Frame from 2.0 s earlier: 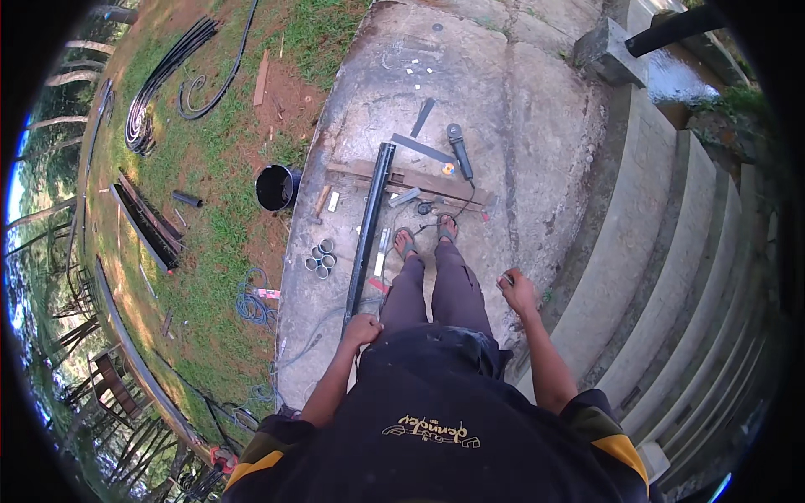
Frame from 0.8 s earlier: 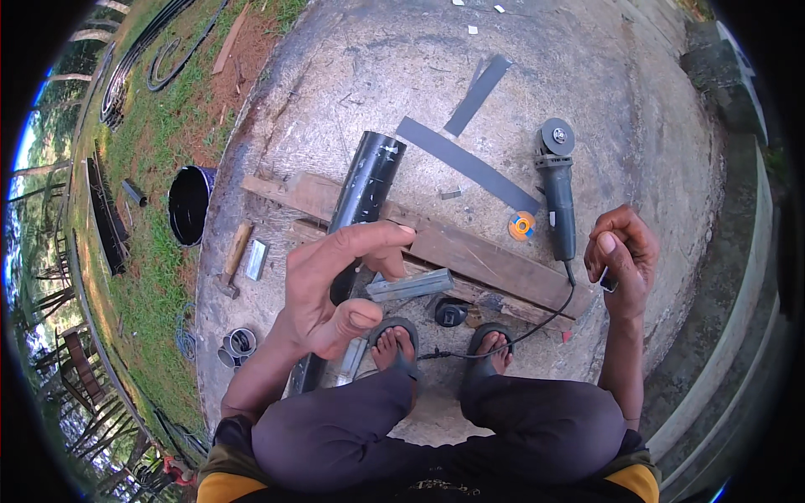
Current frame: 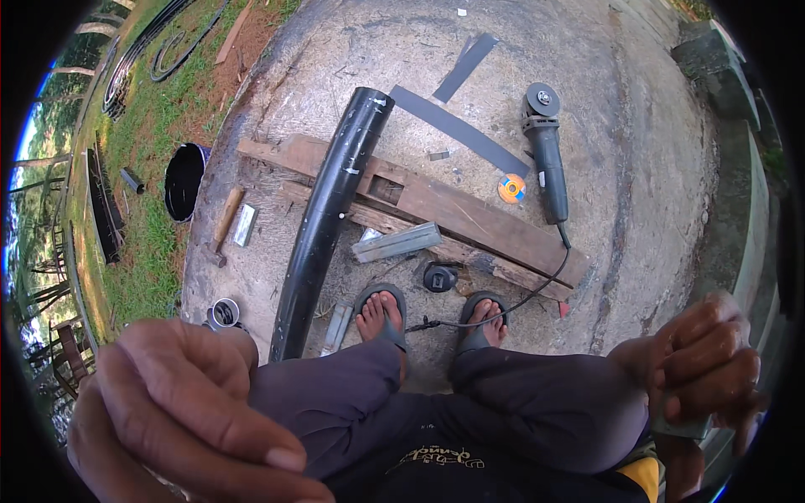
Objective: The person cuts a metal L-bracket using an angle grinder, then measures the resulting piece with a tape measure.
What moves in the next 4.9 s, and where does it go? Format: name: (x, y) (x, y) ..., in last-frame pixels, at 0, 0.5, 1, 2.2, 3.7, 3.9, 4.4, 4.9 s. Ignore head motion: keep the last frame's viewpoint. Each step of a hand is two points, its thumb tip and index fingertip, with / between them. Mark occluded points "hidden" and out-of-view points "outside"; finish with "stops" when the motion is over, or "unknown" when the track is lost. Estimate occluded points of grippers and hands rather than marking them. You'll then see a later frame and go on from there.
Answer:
short silver metal piece: (679, 425) hidden hidden (484, 237) (439, 197) stops
long galvanized metal bracket: (396, 243) (396, 243) (396, 243) (401, 237) (423, 238) stops
right hand: (661, 501)/(716, 425) (701, 485)/(689, 471) outside/(705, 477) (470, 241)/(481, 215) (435, 215)/(449, 185) (437, 219)/(450, 188) (443, 218)/(454, 188) (443, 224)/(456, 192)

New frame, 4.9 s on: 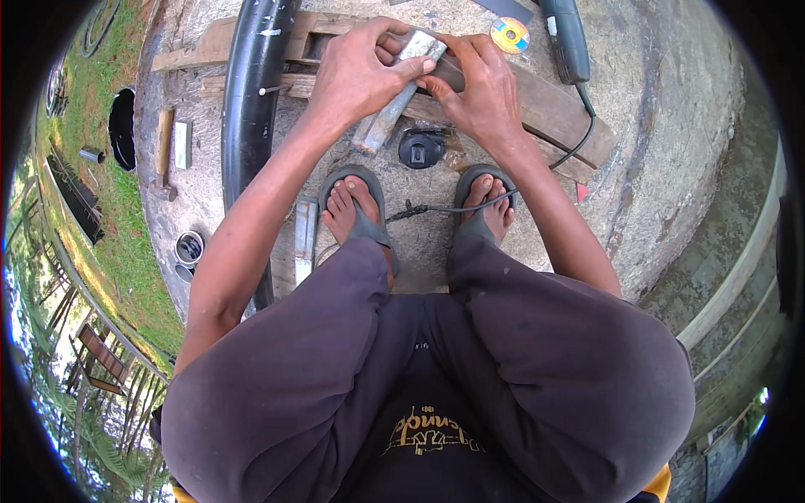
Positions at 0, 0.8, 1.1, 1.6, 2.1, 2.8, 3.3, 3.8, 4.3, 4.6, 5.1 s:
short silver metal piece: (421, 52) (413, 54) (413, 57) (416, 57) (417, 55) (401, 56) (392, 43) (386, 55) stops
long galvanized metal bracket: (395, 101) (394, 103) (394, 106) (397, 102) (394, 102) (409, 107) (425, 87) (438, 67) (441, 65) (443, 57) (445, 57)
corded angle grinder: (563, 23) (563, 23) (563, 23) (563, 23) (563, 12) (598, 21) (598, 30) stops
left hand: (428, 64)/(404, 32) (420, 66)/(393, 61) (415, 66)/(395, 54) (416, 70)/(419, 36) (412, 64)/(415, 39) (405, 62)/(395, 33) (402, 42)/(381, 37) (396, 64)/(360, 49) (372, 74)/(397, 33) (377, 69)/(394, 32) (378, 67)/(390, 31)
right hand: (426, 80)/(440, 37) (425, 81)/(442, 43) (430, 85)/(443, 45) (430, 86)/(442, 47) (556, 22)/outside (528, 28)/outside (411, 106)/(443, 66) (442, 85)/(440, 44) (451, 81)/(446, 44) (455, 71)/(443, 36) (456, 64)/(459, 23)

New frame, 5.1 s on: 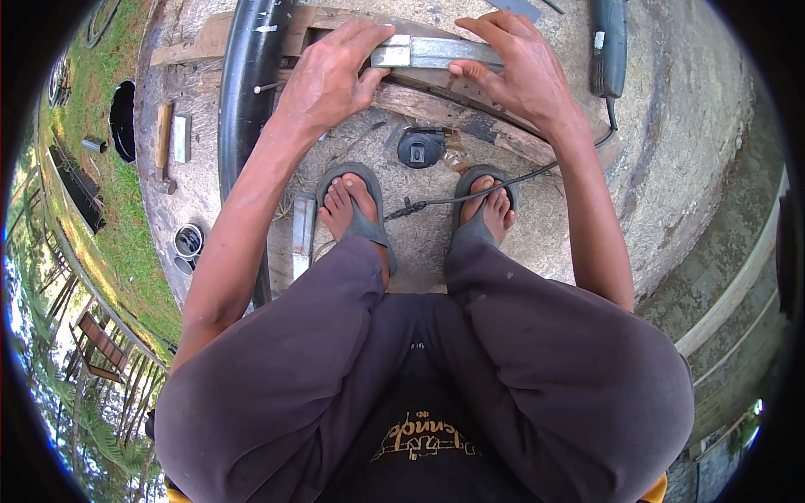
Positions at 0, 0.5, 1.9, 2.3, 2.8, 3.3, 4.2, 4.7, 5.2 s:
long galvanized metal bracket: (448, 54) (453, 56) (461, 56) (460, 56) (460, 55) (457, 56) (464, 22) (401, 44) (395, 35)
small orange-labelled cutting disc: (516, 33) (514, 33) (438, 32) (440, 32) (440, 30) (456, 152) (436, 181) stops
left hand: (378, 64)/(390, 27) (376, 67)/(388, 28) (398, 78)/(412, 39) (401, 76)/(414, 37) (400, 79)/(413, 38) (398, 75)/(407, 39) (394, 116)/(367, 63) (418, 64)/(383, 33) (420, 57)/(369, 28)
right hand: (459, 62)/(462, 20) (537, 40)/(522, 13) (432, 46)/(449, 44) (436, 41)/(448, 41) (440, 42)/(454, 42) (459, 166)/(468, 159) (463, 59)/(494, 25) (577, 36)/(632, 33) (599, 32)/(613, 33)

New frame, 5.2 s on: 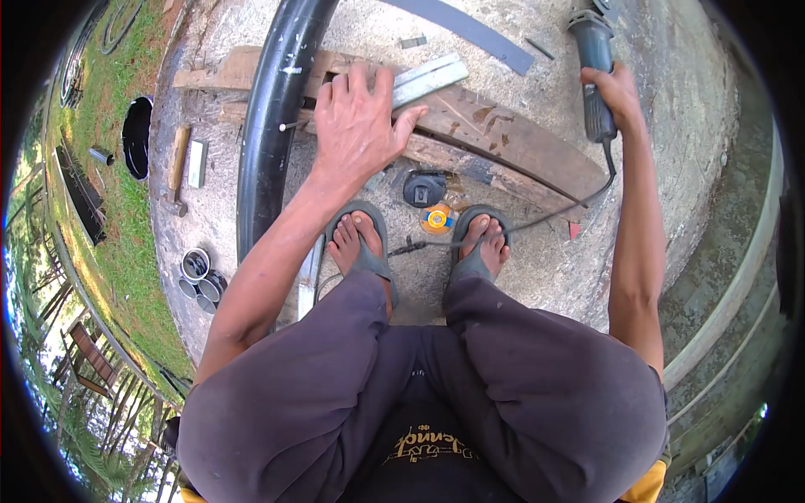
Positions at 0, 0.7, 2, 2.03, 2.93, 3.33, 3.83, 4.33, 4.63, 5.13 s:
long galvanized metal bracket: (405, 88) (394, 98) (393, 93) (395, 92) (381, 85) (380, 85) (379, 86) (382, 80) stops
corded angle grinder: (596, 68) (507, 126) (559, 131) (557, 132) (535, 75) (532, 78) (528, 78) (528, 77) (525, 82) (523, 82)
left hand: (424, 107)/(381, 78) (536, 195)/(506, 122) (397, 117)/(374, 86) (396, 116)/(374, 86) (400, 102)/(372, 87) (403, 104)/(372, 90) (404, 103)/(373, 91) (404, 102)/(373, 91) (402, 106)/(375, 97) (403, 105)/(376, 98)
right hand: (583, 73)/(596, 72) (564, 83)/(476, 70) (543, 145)/(562, 95) (540, 147)/(560, 97) (521, 91)/(523, 23) (520, 97)/(514, 30) (517, 95)/(512, 29) (522, 98)/(513, 34) (521, 104)/(515, 40) (518, 107)/(516, 38)

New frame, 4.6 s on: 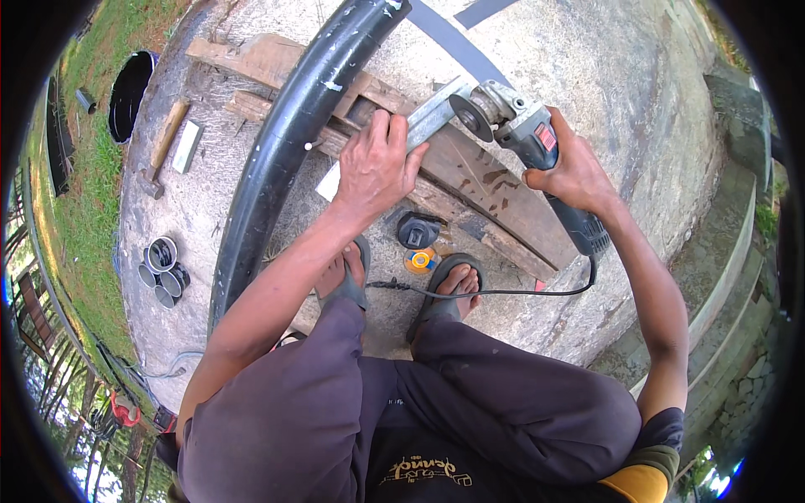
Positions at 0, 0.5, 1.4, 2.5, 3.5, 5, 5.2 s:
left hand: (423, 147)/(400, 131) (424, 146)/(401, 132) (427, 147)/(404, 133) (427, 148)/(404, 132) (427, 148)/(407, 131) (429, 148)/(416, 136) (428, 148)/(416, 135)
right hand: (534, 176)/(543, 112) (532, 179)/(544, 111) (531, 172)/(543, 106) (525, 169)/(544, 102) (523, 163)/(538, 101) (539, 187)/(557, 117) (541, 185)/(557, 117)

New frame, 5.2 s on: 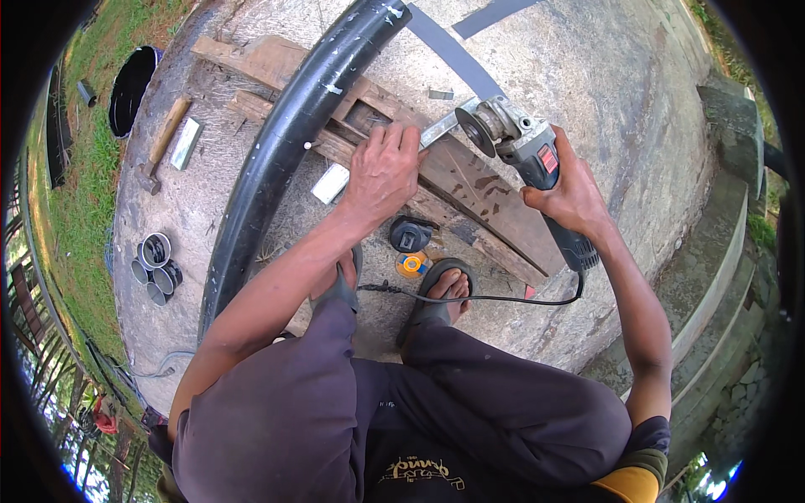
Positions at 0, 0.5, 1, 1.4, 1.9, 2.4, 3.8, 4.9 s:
long galvanized metal bracket: (428, 135) (428, 134) (428, 135) (430, 136) (437, 139) (437, 153) (438, 152) (439, 160)
corded angle grinder: (542, 175) (541, 172) (540, 170) (538, 166) (556, 174) (546, 193) (543, 190) (542, 199)
left hand: (422, 154)/(411, 141) (420, 154)/(410, 142) (420, 154)/(411, 143) (422, 154)/(411, 142) (431, 175)/(415, 140) (420, 183)/(412, 148) (424, 182)/(413, 159) (407, 180)/(416, 160)
right hand: (531, 192)/(548, 126) (530, 188)/(545, 123) (529, 185)/(542, 122) (527, 184)/(541, 118) (543, 189)/(567, 123) (533, 211)/(556, 147) (533, 206)/(550, 146) (530, 213)/(553, 156)

